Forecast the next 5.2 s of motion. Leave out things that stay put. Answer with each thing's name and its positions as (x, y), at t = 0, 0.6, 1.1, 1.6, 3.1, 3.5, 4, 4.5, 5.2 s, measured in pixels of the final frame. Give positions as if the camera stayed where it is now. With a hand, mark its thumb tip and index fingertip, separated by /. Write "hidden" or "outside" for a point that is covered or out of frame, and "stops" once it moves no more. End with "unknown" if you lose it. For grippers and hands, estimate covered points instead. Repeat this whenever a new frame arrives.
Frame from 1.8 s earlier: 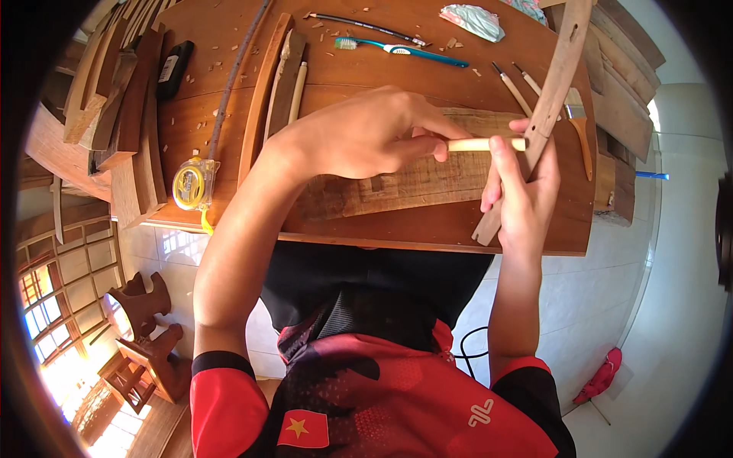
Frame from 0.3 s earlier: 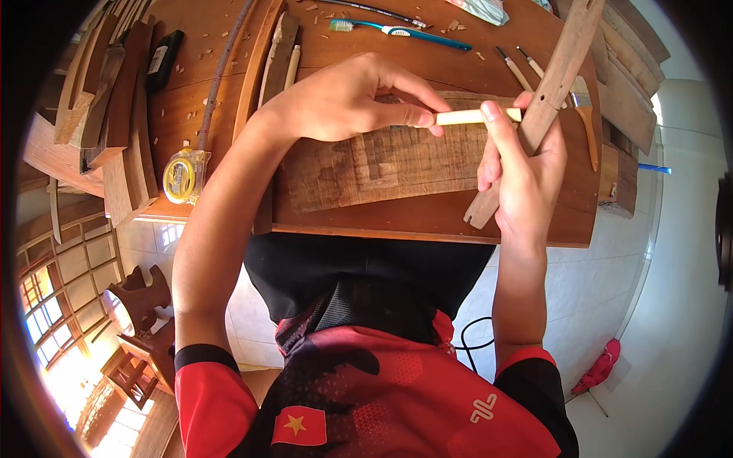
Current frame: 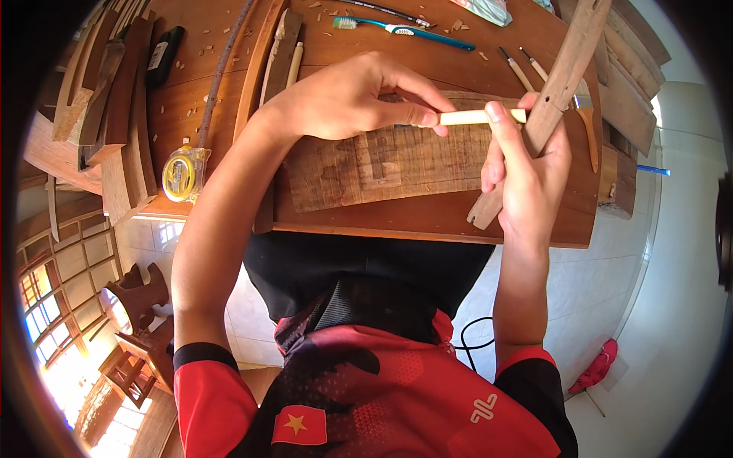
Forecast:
long wooden stick with holes: (552, 101) (571, 159) (537, 197) (541, 216) (508, 226) (540, 218) (526, 213) (529, 213) (516, 212)
left hand: (436, 123)/(451, 116) (429, 121)/(446, 115) (428, 121)/(447, 115) (432, 123)/(450, 115) (431, 123)/(445, 113) (429, 122)/(441, 113) (426, 122)/(439, 111) (423, 122)/(436, 111) (420, 121)/(430, 110)
right hand: (494, 104)/(516, 107) (568, 214)/(535, 200) (544, 250)/(507, 243) (531, 256)/(498, 253) (512, 267)/(481, 265) (523, 256)/(493, 255) (520, 251)/(491, 252) (531, 250)/(500, 249) (525, 247)/(498, 246)

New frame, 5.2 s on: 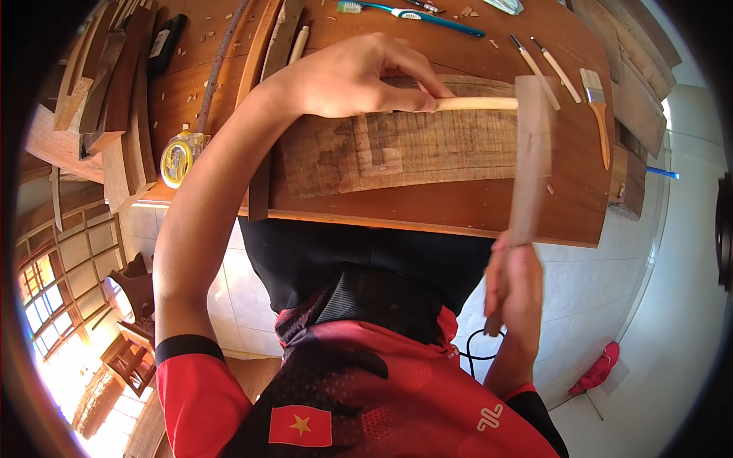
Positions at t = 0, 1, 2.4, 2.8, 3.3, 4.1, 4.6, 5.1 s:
chisel with pale wooden handle: (454, 103) (451, 106) (443, 103) (444, 101) (441, 100) (376, 32) (390, 80) (235, 27)
long wooden stick with holes: (526, 206) (523, 208) (508, 209) (546, 207) (522, 205) (545, 162) (554, 147) (541, 151)
left hand: (424, 107)/(435, 96) (441, 116)/(432, 100) (432, 110)/(425, 101) (428, 108)/(423, 98) (424, 108)/(418, 99) (367, 37)/(371, 48) (367, 109)/(371, 87) (270, 56)/(265, 52)
right hand: (534, 243)/(506, 241) (526, 248)/(497, 250) (518, 244)/(490, 252) (541, 240)/(509, 244) (531, 239)/(500, 241) (542, 209)/(507, 214) (556, 188)/(517, 195) (545, 190)/(509, 196)

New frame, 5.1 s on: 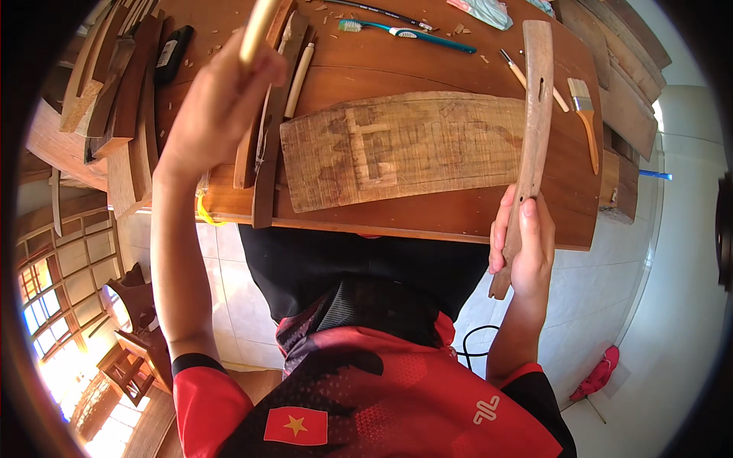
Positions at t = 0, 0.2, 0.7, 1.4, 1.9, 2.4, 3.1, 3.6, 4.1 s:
chisel with pale wooden handle: (252, 40) (319, 56) (440, 86) (456, 104) (457, 110) (458, 111) (456, 111) (455, 108) (448, 107)
long wooden stick with holes: (531, 160) (524, 159) (529, 172) (527, 196) (551, 203) (561, 209) (547, 203) (524, 190) (517, 189)
left hand: (285, 70)/(279, 65) (329, 88)/(327, 85) (437, 114)/(434, 96) (446, 119)/(457, 100) (451, 123)/(461, 113) (447, 126)/(456, 107) (450, 126)/(453, 107) (447, 123)/(449, 105) (445, 125)/(444, 105)
right hand: (536, 196)/(502, 203) (529, 194)/(497, 203) (522, 209)/(504, 212) (522, 231)/(504, 233) (542, 241)/(506, 242) (549, 236)/(505, 238) (538, 229)/(498, 235) (540, 221)/(503, 229) (527, 222)/(490, 232)

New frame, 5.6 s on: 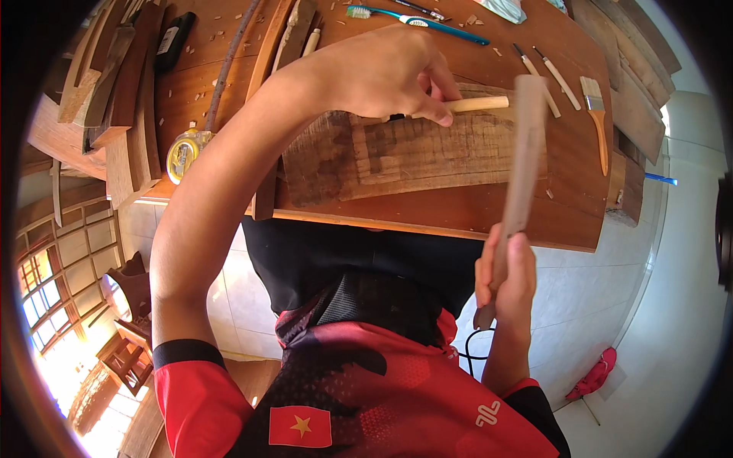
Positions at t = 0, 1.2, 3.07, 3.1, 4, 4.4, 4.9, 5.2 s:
chisel with pale wooden handle: (452, 106) (451, 106) (362, 14) (376, 17) (445, 107) (445, 109) stops
long wooden stick with holes: (518, 203) (535, 201) (541, 190) (541, 190) (528, 192) (510, 202) (525, 209) (550, 213)
left hand: (447, 117)/(439, 99) (444, 117)/(435, 98) (335, 44)/(345, 41) (354, 47)/(362, 48) (433, 126)/(429, 106) (433, 128)/(433, 108) stops
right hand: (527, 230)/(494, 240) (526, 231)/(494, 239) (546, 226)/(508, 232) (545, 226)/(507, 232) (532, 232)/(497, 237) (518, 247)/(483, 252) (523, 247)/(485, 254) (527, 248)/(489, 252)

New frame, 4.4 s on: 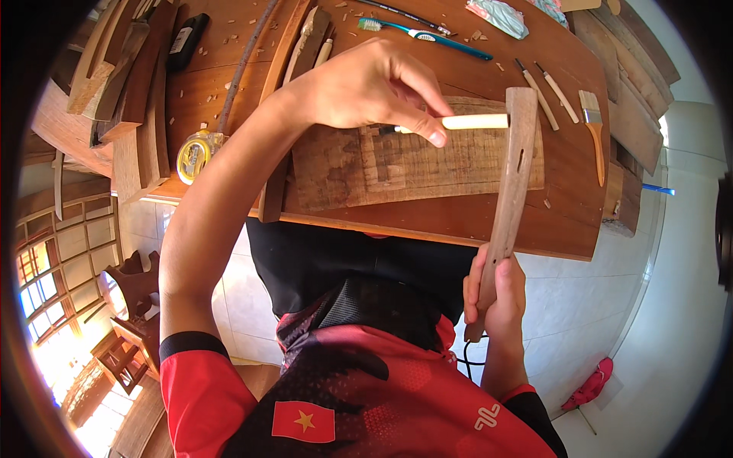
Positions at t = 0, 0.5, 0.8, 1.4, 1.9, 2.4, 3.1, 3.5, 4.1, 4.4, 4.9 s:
chisel with pale wooden handle: (449, 123) (448, 128) (448, 127) (444, 123) (445, 122) (436, 124) (435, 124) (430, 127) (373, 43) (506, 169) (480, 139)
long wooden stick with holes: (508, 212) (522, 218) (546, 222) (518, 218) (499, 227) (491, 230) (515, 224) (527, 225) (526, 185) (585, 170) (574, 135)
left hand: (437, 140)/(437, 121) (439, 142)/(439, 125) (439, 141)/(440, 124) (438, 138)/(435, 121) (437, 140)/(434, 123) (435, 142)/(430, 125) (429, 144)/(424, 125) (423, 142)/(417, 125) (389, 59)/(387, 49) (492, 183)/(488, 155) (357, 134)/(356, 124)
right hand: (515, 255)/(482, 259) (520, 254)/(483, 261) (524, 255)/(487, 259) (510, 255)/(475, 262) (509, 263)/(474, 268) (497, 263)/(462, 269) (507, 258)/(473, 267) (511, 257)/(479, 264) (517, 231)/(491, 233) (536, 184)/(544, 167) (542, 135)/(546, 133)

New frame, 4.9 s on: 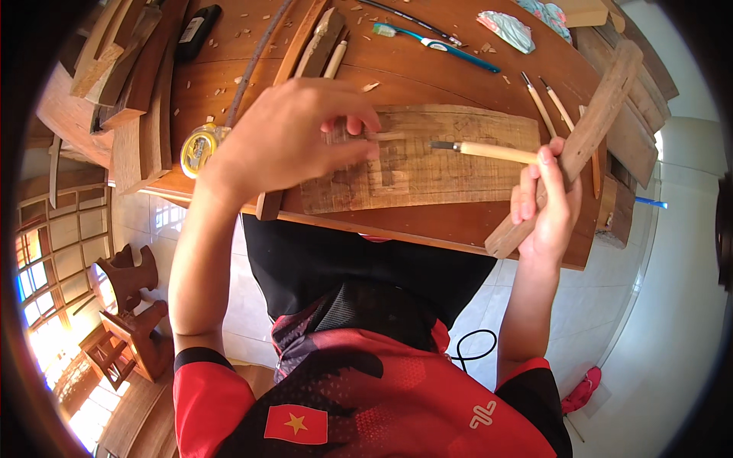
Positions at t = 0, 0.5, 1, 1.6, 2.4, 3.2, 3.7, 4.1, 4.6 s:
chisel with pale wooden handle: (487, 150) (446, 159) (429, 147) (416, 149) (417, 150) (428, 145) (441, 150) stops
long wooden stick with holes: (576, 151) (565, 125) (534, 98) (520, 95) (601, 148) (581, 217) (539, 216) (526, 222) (542, 226)
left hand: (371, 137)/(369, 127) (338, 95)/(354, 76) (395, 155)/(423, 140) (383, 152)/(416, 141) (381, 154)/(411, 140) (383, 148)/(413, 137) (406, 148)/(421, 140) stops
right hand: (546, 149)/(550, 148) (491, 148)/(518, 140) (458, 130)/(485, 109) (436, 127)/(466, 104) (601, 215)/(526, 200) (537, 292)/(507, 287) (536, 284)/(509, 285) (526, 276)/(500, 282) (520, 273)/(491, 281)

